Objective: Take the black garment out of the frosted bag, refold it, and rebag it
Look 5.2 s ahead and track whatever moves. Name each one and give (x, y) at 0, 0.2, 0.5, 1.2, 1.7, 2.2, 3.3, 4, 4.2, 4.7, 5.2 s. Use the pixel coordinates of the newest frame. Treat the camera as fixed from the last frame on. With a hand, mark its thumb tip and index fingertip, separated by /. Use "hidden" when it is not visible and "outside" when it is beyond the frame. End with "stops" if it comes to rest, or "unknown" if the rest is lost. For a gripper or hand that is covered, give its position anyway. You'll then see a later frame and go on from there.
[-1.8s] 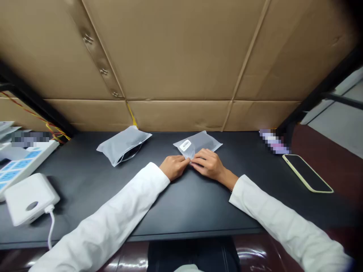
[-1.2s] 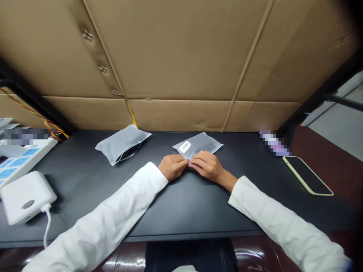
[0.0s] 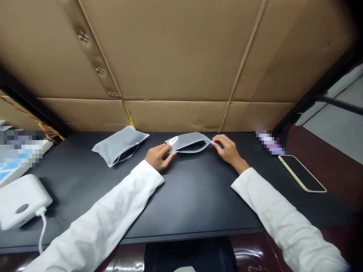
frosted zip bag with white label: (189, 142) (185, 145) (186, 148) (188, 141) (193, 148) (208, 136) (199, 140) stops
black garment: (193, 146) (193, 146) (189, 152) (198, 155) (213, 178) (217, 181) (190, 167) (182, 166) (184, 165) (192, 169) (180, 176)
left hand: (175, 152)/(172, 152) (179, 155)/(179, 150) (182, 158)/(184, 146) (191, 164)/(193, 156) (191, 180)/(197, 171) (190, 179)/(193, 181) (176, 157)/(183, 142) (157, 161)/(160, 154) (159, 166)/(162, 155) (156, 183)/(157, 181) (156, 173)/(151, 169)
right hand: (214, 143)/(212, 142) (206, 151)/(205, 149) (201, 154)/(200, 154) (211, 149)/(208, 144) (216, 145)/(213, 144) (230, 140)/(228, 141) (203, 157)/(207, 153) (213, 154)/(213, 153) (215, 155)/(217, 151) (224, 173)/(222, 170) (206, 157)/(206, 156)

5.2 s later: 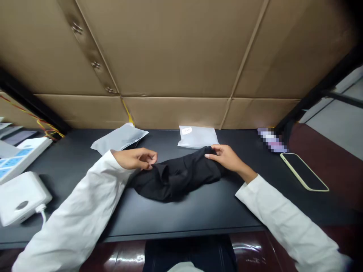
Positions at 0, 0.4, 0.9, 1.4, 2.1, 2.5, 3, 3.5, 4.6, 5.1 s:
black garment: (179, 175) (178, 170) (180, 172) (187, 171) (203, 179) (192, 161) (200, 182) (212, 149) hidden hidden
left hand: (155, 171)/(150, 167) (158, 167)/(153, 163) (161, 162)/(154, 162) (155, 167)/(150, 158) (187, 179)/(198, 177) (196, 181)/(193, 177) (187, 172)/(189, 171) (182, 145)/(185, 147) (196, 154)/(209, 147) (193, 150)/(197, 146)
right hand: (206, 155)/(206, 154) (205, 155)/(204, 144) (207, 158)/(210, 154) (213, 163)/(214, 156) (209, 165)/(209, 169) (202, 157)/(195, 152) (199, 185)/(196, 168) (211, 148)/(210, 140) (204, 148)/(203, 151) (200, 155)/(193, 148)

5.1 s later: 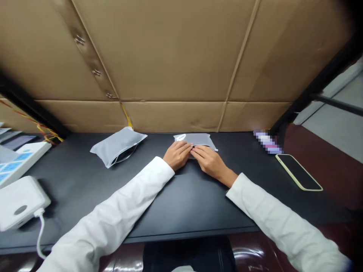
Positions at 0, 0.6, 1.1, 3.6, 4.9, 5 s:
frosted zip bag with white label: (196, 141) (192, 145) (188, 143) (193, 139) stops
left hand: (191, 152)/(195, 148) (178, 149)/(184, 150) (200, 163)/(197, 160) (169, 150)/(176, 143) (176, 150)/(175, 154) (175, 149)/(174, 152)
right hand: (197, 157)/(191, 150) (203, 157)/(201, 145) (201, 158)/(198, 160) unknown

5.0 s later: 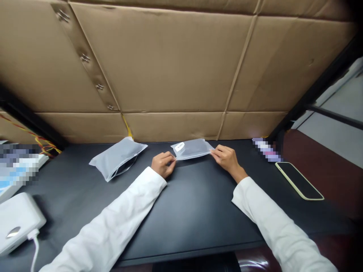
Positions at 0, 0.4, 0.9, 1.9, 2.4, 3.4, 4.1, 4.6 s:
frosted zip bag with white label: (192, 150) (192, 149) (188, 152) (183, 150) (166, 149) stops
black garment: hidden (194, 155) (189, 160) (202, 189) (204, 179) (206, 170) (200, 169) (198, 178)
left hand: (176, 160)/(175, 163) (177, 158)/(174, 161) (185, 165)/(188, 154) (190, 193)/(195, 182) (194, 171)/(193, 160) (201, 186)/(199, 179) (174, 173)/(178, 162) (178, 177)/(176, 176)
right hand: (211, 152)/(210, 155) (214, 152)/(212, 152) (201, 163)/(200, 162) (203, 157)/(206, 156) (205, 153)/(200, 150) (210, 163)/(209, 144) (224, 152)/(223, 150) (238, 180)/(234, 179)

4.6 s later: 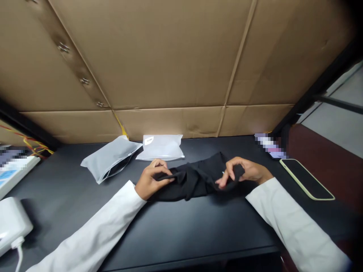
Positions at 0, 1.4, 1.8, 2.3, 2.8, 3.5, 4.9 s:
black garment: (195, 179) (198, 184) (198, 178) (200, 177) (198, 177) (197, 183) (181, 198)
left hand: (174, 178)/(172, 177) (171, 178)/(163, 181) (171, 176)/(166, 172) (163, 193)/(186, 179) (171, 200)/(185, 181) (176, 201)/(178, 198) (183, 190)/(176, 196)
right hand: (239, 182)/(235, 180) (221, 163)/(225, 160) (223, 154)/(225, 152) (217, 160)/(220, 149) (212, 165)/(212, 149) (196, 204)/(187, 184) (181, 228)/(175, 226)

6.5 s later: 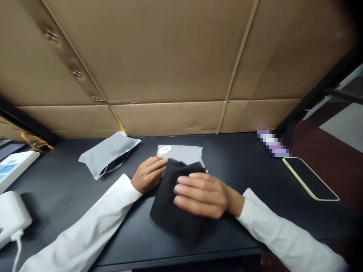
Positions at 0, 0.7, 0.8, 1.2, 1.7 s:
black garment: (179, 200) (182, 175) (186, 171) (180, 165) hidden
left hand: (165, 171)/(174, 166) (166, 172)/(182, 163) (170, 175)/(186, 165) (171, 170)/(178, 162) (167, 167)/(169, 170)
right hand: (193, 201)/(179, 201) (190, 171)/(180, 165) (191, 166)/(184, 160) (184, 176)/(174, 171) (193, 170)/(194, 152)

